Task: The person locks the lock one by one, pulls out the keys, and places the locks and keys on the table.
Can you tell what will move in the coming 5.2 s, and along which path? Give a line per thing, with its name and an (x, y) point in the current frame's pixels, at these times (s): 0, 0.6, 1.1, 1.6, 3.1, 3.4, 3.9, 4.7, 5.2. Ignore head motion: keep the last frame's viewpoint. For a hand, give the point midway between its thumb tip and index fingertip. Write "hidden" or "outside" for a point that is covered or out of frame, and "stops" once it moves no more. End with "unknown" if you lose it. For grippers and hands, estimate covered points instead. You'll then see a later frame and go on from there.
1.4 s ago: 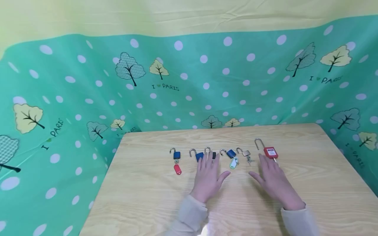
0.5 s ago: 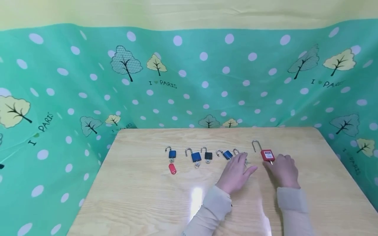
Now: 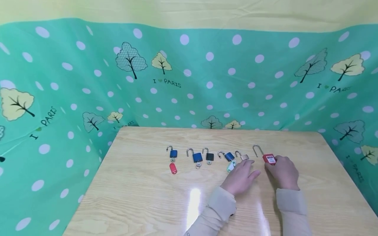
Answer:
red padlock: (269, 158) (263, 156) (238, 160) (237, 162) (228, 152) (229, 153) (236, 152) (238, 151) (257, 156)
large key on a ring: hidden hidden hidden hidden (234, 163) (236, 164) (241, 165) (262, 175) (265, 178)
left hand: (256, 167) (240, 151) (230, 145) (231, 147) (225, 143) (227, 144) (231, 142) (237, 147) (257, 157)
right hand: (271, 164) (265, 161) (238, 165) (235, 168) (230, 166) (231, 167) (240, 166) (259, 173) (270, 185)

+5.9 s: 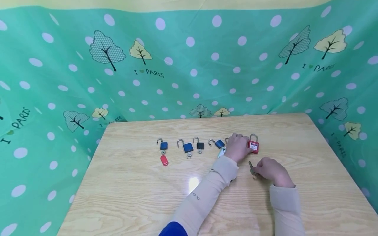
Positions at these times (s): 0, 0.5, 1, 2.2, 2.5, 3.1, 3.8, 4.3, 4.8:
small silver keys: (238, 152) (238, 152) (238, 152) (238, 152) (241, 150) (239, 151) (231, 152) stops
left hand: (252, 146) (251, 144) (236, 144) (237, 150) (238, 147) (233, 141) (227, 137) (229, 135) (230, 132)
right hand: (254, 175) (258, 172) (259, 166) (246, 152) (242, 144) (236, 145) (228, 148) (227, 150) (228, 147)

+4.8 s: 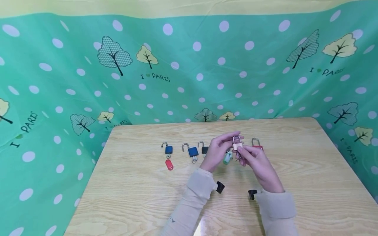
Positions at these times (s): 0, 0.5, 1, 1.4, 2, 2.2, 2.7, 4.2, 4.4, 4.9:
left hand: (237, 137) (238, 138) (236, 138) (232, 136) (231, 144) (230, 147) (230, 149) (235, 153) stops

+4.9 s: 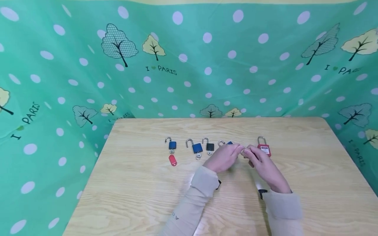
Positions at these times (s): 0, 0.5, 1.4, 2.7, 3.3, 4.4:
small silver padlock: (243, 149) (241, 145) (240, 130) (245, 145) stops
small silver keys: (246, 155) (247, 151) (260, 156) (244, 165) (245, 162) (249, 169)
left hand: (240, 153) (240, 144) (241, 131) (244, 146) (243, 147) (248, 168)
right hand: (245, 156) (246, 153) (257, 153) (245, 165) (247, 162) (248, 161)

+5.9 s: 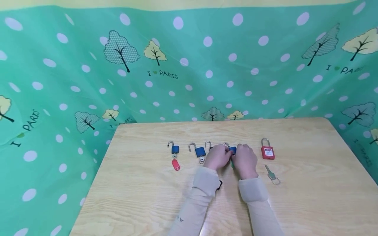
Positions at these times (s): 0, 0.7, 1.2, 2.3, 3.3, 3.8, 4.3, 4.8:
key with green tag: (233, 165) (231, 166) (226, 167) (227, 163) (231, 158) (235, 160) (236, 167) (240, 171)
left hand: (230, 155) (230, 146) (231, 145) (227, 142) (225, 141) (231, 140) (229, 139) (230, 144)
right hand: (235, 154) (232, 155) (223, 157) (224, 151) (228, 157) (236, 157) (238, 166) (238, 170)

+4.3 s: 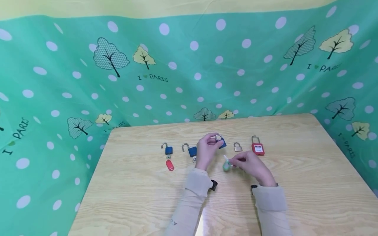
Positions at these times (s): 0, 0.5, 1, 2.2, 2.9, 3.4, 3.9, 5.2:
left hand: (219, 138) (220, 142) (220, 142) (220, 146) (200, 146) (198, 149) (201, 153) (203, 151)
right hand: (228, 163) (229, 167) (227, 165) (228, 165) (215, 155) (206, 152) stops

